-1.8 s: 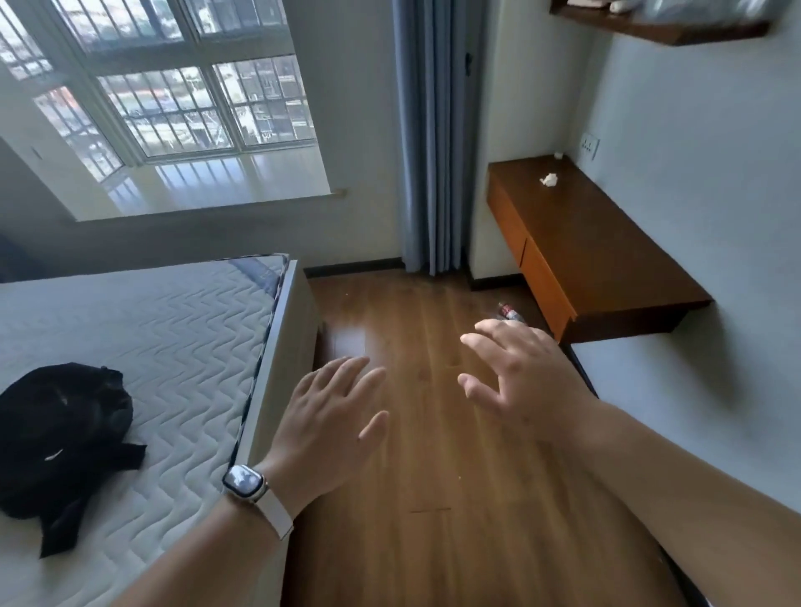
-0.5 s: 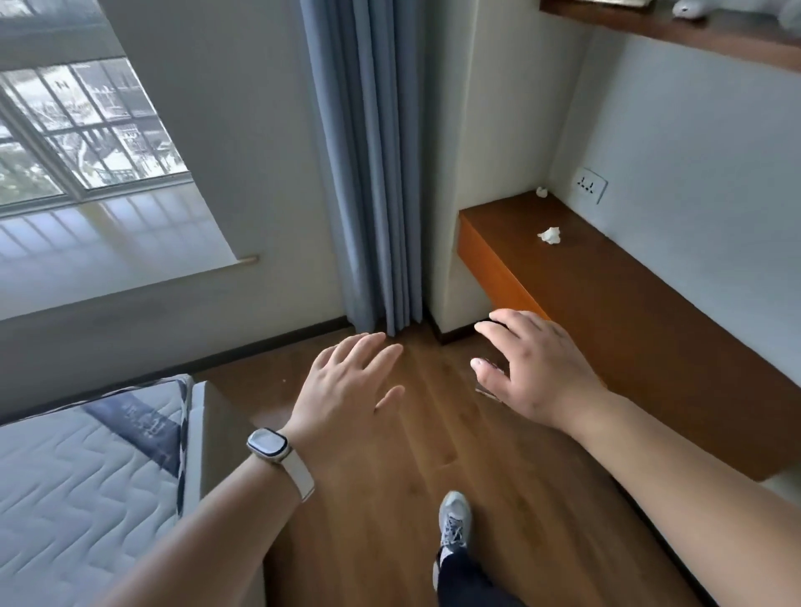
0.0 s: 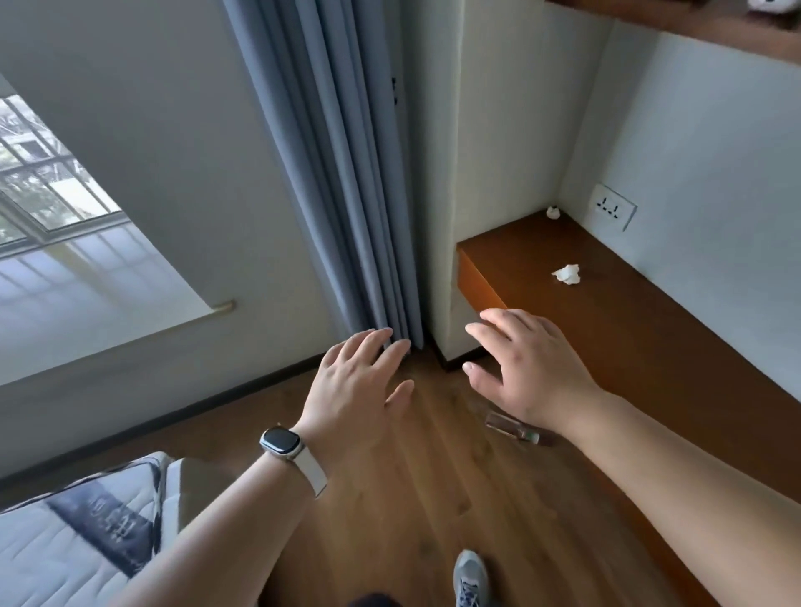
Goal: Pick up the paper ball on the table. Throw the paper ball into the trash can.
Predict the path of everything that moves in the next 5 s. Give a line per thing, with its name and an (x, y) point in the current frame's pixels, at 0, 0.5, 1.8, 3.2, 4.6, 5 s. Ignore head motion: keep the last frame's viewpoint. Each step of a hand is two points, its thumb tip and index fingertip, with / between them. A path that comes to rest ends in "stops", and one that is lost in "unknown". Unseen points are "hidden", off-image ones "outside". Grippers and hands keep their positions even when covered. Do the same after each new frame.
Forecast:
small white paper ball: (553, 213) (553, 213) (553, 213) (563, 220) outside outside
larger crumpled white paper ball: (567, 274) (567, 274) (567, 274) (572, 271) outside outside
left hand: (405, 384)/(398, 347) (387, 285)/(393, 262) (518, 214)/(526, 202) (564, 221)/(564, 219) outside outside
right hand: (472, 365)/(478, 337) (438, 284)/(456, 273) (547, 253)/(565, 245) (568, 265)/(575, 264) outside outside

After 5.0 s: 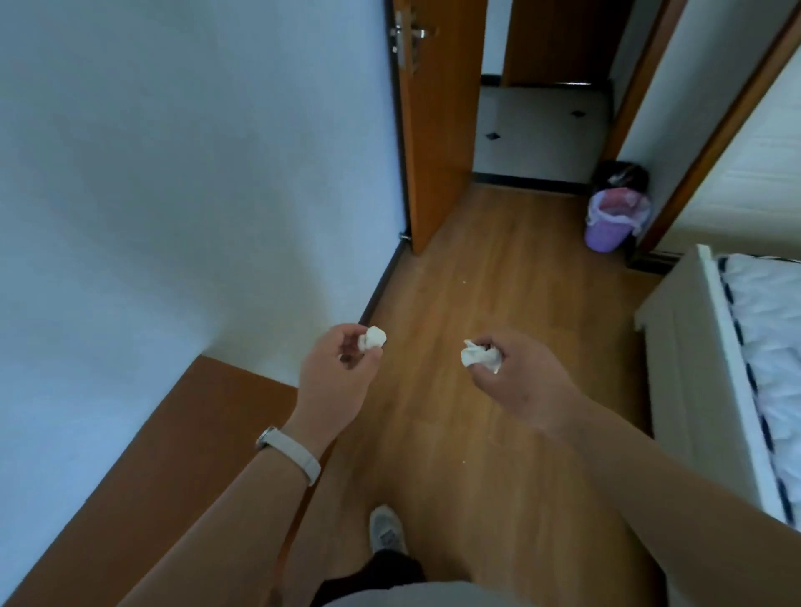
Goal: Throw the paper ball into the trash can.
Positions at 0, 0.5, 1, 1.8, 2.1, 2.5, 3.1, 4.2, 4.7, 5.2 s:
small white paper ball: (372, 338) (433, 210) (460, 147) (567, 76) (557, 65) (561, 37) (591, 32) (649, 78) (623, 166) (611, 190)
larger crumpled white paper ball: (481, 357) (525, 235) (543, 186) (624, 101) (610, 88) (613, 50) (634, 54) (666, 91) (634, 176) hidden
left hand: (378, 347)/(373, 333) (442, 226)/(437, 215) (464, 165)/(463, 152) (564, 92)/(566, 83) (556, 80)/(558, 72) (560, 49)/(563, 43) (589, 44)/(592, 36) (646, 80)/(649, 80) (620, 165)/(621, 166) (607, 188)/(605, 190)
right hand: (471, 364)/(466, 344) (518, 248)/(520, 232) (539, 198)/(542, 188) (612, 112)/(619, 104) (601, 95)/(606, 91) (604, 62)/(612, 56) (627, 62)/(633, 60) (659, 92)/(667, 95) (630, 176)/(637, 178) (615, 201)/(621, 205)

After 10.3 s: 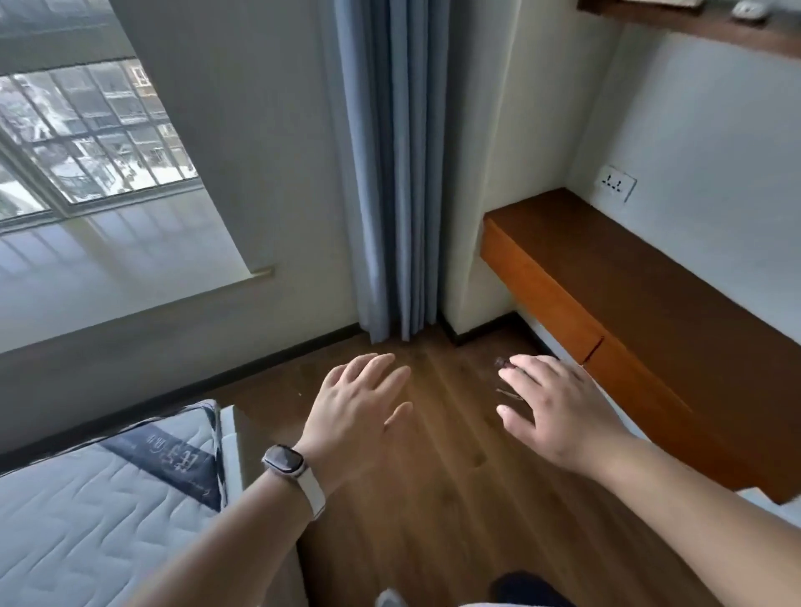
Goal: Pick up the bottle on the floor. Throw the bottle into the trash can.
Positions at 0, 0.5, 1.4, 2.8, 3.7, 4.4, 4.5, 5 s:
red-capped water bottle: (503, 364) (503, 364) (503, 364) (503, 364) (520, 377) (512, 363) (518, 369) (557, 417)
white-capped square clear bottle: (509, 393) (509, 393) (509, 393) (509, 393) (509, 393) (518, 394) (520, 399) (549, 439)
left hand: (404, 405)/(400, 373) (398, 312)/(397, 293) (514, 227)/(520, 223) (503, 372)/(515, 371) (507, 377)/(513, 370) (497, 367)/(501, 363) (503, 371)/(508, 367) (533, 414)/(549, 409)
right hand: (504, 407)/(508, 380) (473, 318)/(481, 307) (555, 253)/(565, 256) (507, 384)/(517, 393) (509, 385)/(524, 394) (509, 386)/(521, 403) (512, 391)/(524, 408) (536, 432)/(544, 443)

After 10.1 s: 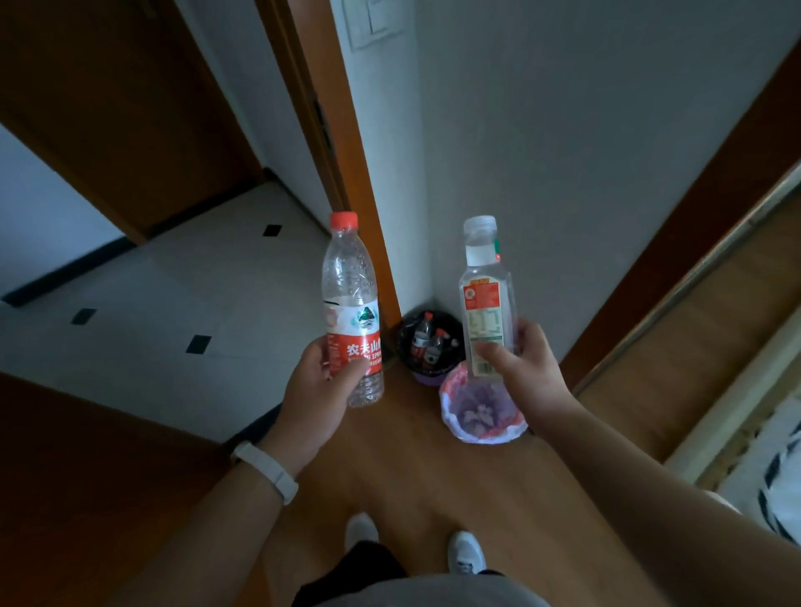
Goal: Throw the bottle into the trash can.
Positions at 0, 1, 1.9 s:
red-capped water bottle: (352, 313) (399, 270) (426, 331)
white-capped square clear bottle: (488, 303) (435, 277) (443, 334)
left hand: (368, 360)/(354, 334) (395, 294)/(393, 279) (413, 338)/(412, 329)
right hand: (481, 341)/(500, 327) (424, 293)/(443, 292) (436, 346)/(450, 342)

